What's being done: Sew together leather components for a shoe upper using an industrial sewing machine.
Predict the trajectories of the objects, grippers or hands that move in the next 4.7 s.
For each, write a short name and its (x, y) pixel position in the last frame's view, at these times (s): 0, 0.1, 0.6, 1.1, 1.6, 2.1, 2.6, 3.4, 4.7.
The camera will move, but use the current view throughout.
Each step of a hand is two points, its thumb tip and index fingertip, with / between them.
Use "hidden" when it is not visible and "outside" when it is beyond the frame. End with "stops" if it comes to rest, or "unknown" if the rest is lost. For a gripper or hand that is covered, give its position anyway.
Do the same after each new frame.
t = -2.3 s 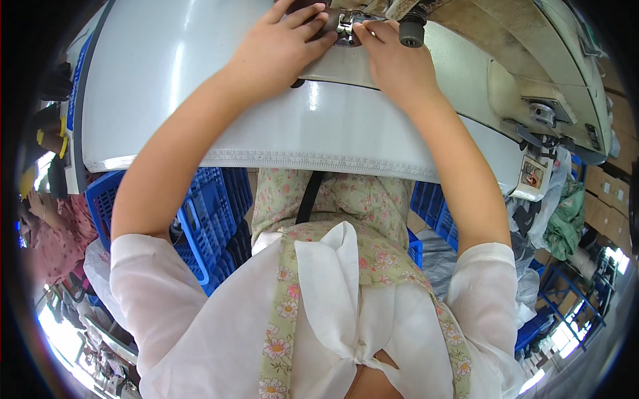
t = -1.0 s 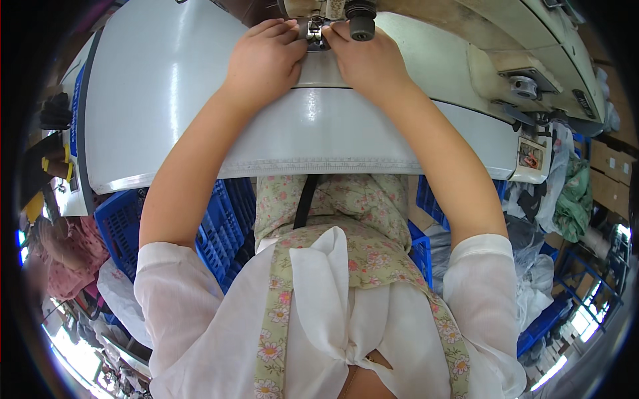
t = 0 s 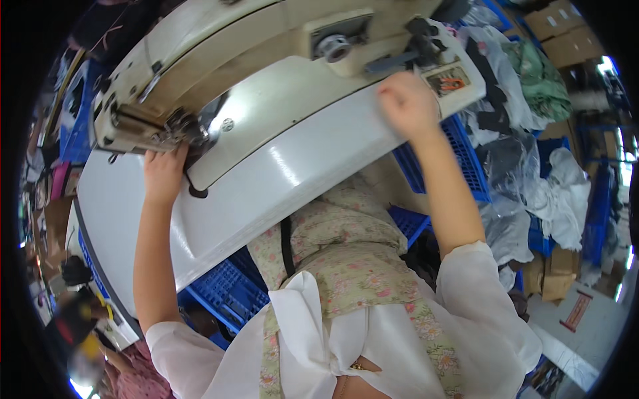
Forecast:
brown leather shoe upper with black collar lining: (194, 155) (194, 149) (134, 172) (154, 183) (151, 187) (140, 208) (132, 213) (125, 276) (145, 327)
orange-handled thread snips: (449, 84) (450, 85) (452, 89) (176, 178) (219, 155) (192, 173) (195, 173) (205, 223) (250, 198)
left hand: (177, 156)/(182, 137) (178, 152)/(182, 137) (192, 159)/(188, 151) (213, 157)/(201, 138) (201, 162)/(187, 153) (179, 202)/(165, 182) (166, 214)/(153, 192) (119, 344)/(96, 322) (137, 383)/(116, 368)
right hand: (384, 96)/(379, 91) (431, 79)/(428, 73) (452, 77)/(453, 75) (162, 193)/(166, 128) (215, 172)/(199, 157) (206, 171)/(190, 162) (208, 173)/(185, 164) (211, 227)/(178, 210) (266, 194)/(250, 184)

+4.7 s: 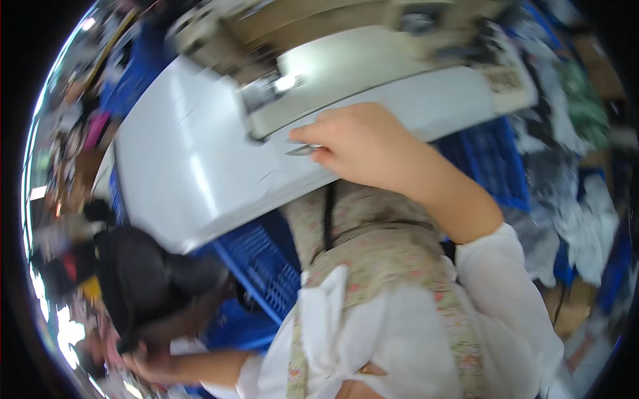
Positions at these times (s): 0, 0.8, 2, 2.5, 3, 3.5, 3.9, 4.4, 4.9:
orange-handled thread snips: (308, 150) (485, 73) (497, 75) stops
brown leather shoe upper with padded tongue: hidden hidden (490, 223) (377, 202) (404, 232) hidden hidden hidden hidden
dark curved collar strip: hidden hidden hidden hidden hidden (545, 105) (536, 104) (550, 139) (512, 139)
left hand: (139, 346)/(118, 328) (253, 193)/(259, 178) (445, 202)/(473, 174) (335, 203)/(339, 176) (373, 207)/(385, 182) unknown
right hand: (324, 148)/(308, 136) (474, 82)/(482, 71) (504, 253)/(522, 239) (469, 235)/(474, 202) (410, 232)/(404, 213) (519, 124)/(516, 123) (541, 120)/(547, 127) (557, 146)/(554, 132) (516, 134)/(506, 104)

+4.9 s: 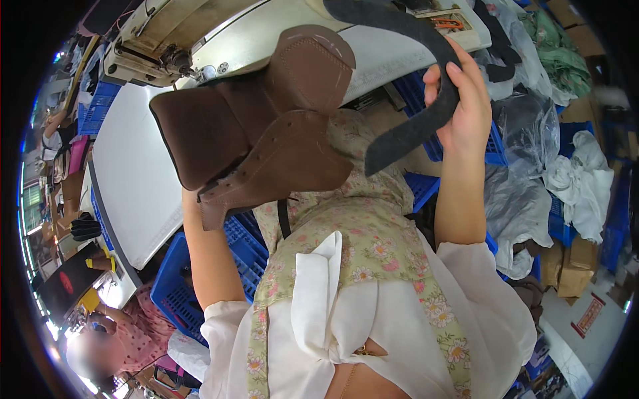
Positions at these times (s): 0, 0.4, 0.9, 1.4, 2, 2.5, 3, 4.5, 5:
dark curved collar strip: (446, 70) (448, 73) (449, 75) (410, 51) (287, 168) (273, 170) (284, 161) (231, 132) (263, 126)
right hand: (456, 68)/(441, 39) (450, 66)/(441, 37) (451, 67)/(439, 38) (416, 69)/(392, 50) (255, 121)/(277, 124) (237, 133)/(258, 131) (253, 125)/(272, 121) (197, 113)/(209, 105) (235, 102)/(239, 101)

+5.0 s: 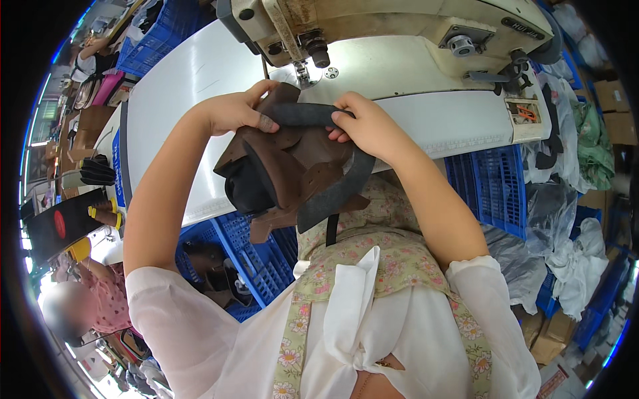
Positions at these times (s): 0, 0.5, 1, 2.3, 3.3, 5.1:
brown leather shoe upper with padded tongue: (285, 165) (287, 168) (288, 170) (291, 167) (296, 168) (306, 154)
dark curved collar strip: (361, 155) (358, 174) (357, 187) (356, 176) (366, 159) (374, 125)
left hand: (275, 127)/(283, 91) (284, 123)/(299, 92) (294, 107)/(294, 97) (289, 104)/(278, 102) (291, 104)/(268, 107) (290, 84)/(276, 90)
right hand: (333, 114)/(335, 114) (309, 122)/(322, 104) (321, 128)/(337, 121) (325, 108)/(339, 104) (314, 99)/(330, 100) (318, 82)/(333, 73)

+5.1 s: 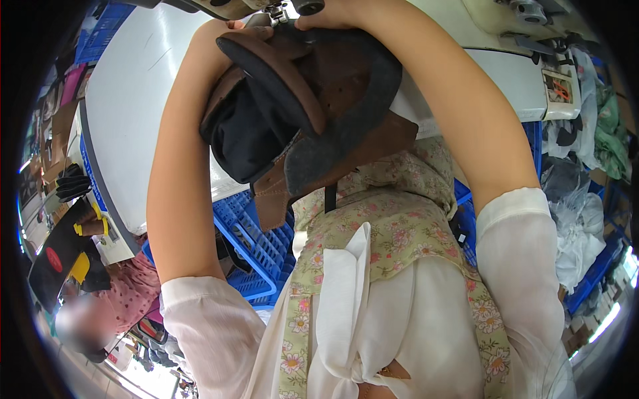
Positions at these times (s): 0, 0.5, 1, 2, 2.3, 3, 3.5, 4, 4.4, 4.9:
orange-handled thread snips: (559, 89) (559, 89) (559, 89) (559, 89) (559, 89) (557, 90) (482, 53) (316, 5) (308, 9) (303, 13)
brown leather shoe upper with padded tongue: (295, 120) (298, 116) (299, 112) (300, 116) (300, 120) (277, 108) (283, 116) stops
dark curved collar strip: (381, 80) (380, 79) (377, 76) (380, 79) (379, 80) (344, 76) (358, 76) (362, 85) (358, 90) (358, 92)
left hand: (266, 34)/(248, 43) (267, 31)/(249, 42) (268, 33)/(251, 42) (270, 32)/(256, 35) (265, 39)/(253, 39) (259, 28)/(240, 31) (255, 31)/(235, 39) (257, 28)/(244, 36) (250, 31)/(243, 36) (264, 27)/(255, 32)
right hand: (304, 27)/(323, 14) (304, 23)/(313, 13) (300, 25)/(310, 14) (308, 22)/(319, 16) (308, 21)/(319, 17) (562, 93)/(563, 79) (479, 61)/(472, 42) (325, 7)/(325, 4) (326, 9)/(327, 10) (324, 10)/(327, 11)

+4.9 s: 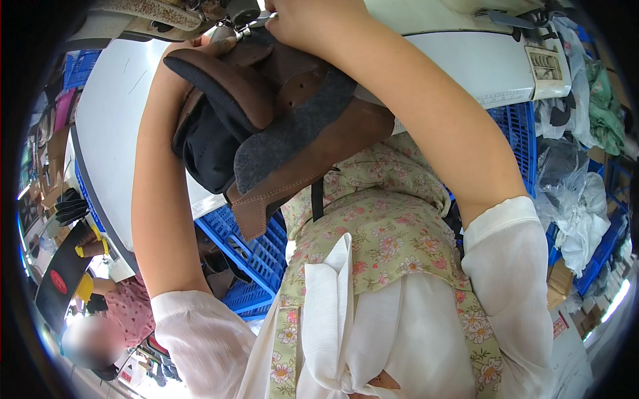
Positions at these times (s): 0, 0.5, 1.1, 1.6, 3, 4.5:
orange-handled thread snips: (261, 21) (259, 20) (261, 20) (255, 21) (273, 5) (548, 62)
brown leather shoe upper with padded tongue: (265, 125) (263, 124) (261, 125) (255, 127) (252, 124) (255, 136)
dark curved collar strip: (334, 92) (332, 98) (326, 104) (313, 113) (308, 107) (308, 134)
left hand: (233, 39)/(226, 44) (235, 38)/(225, 44) (222, 41)/(219, 46) (216, 46)/(207, 53) (226, 38)/(217, 51) (232, 57)/(226, 45)
right hand: (284, 13)/(289, 14) (284, 17)/(288, 17) (286, 18)/(288, 19) (277, 24)/(276, 22) (291, 7)/(285, 3) (258, 74)/(258, 61)

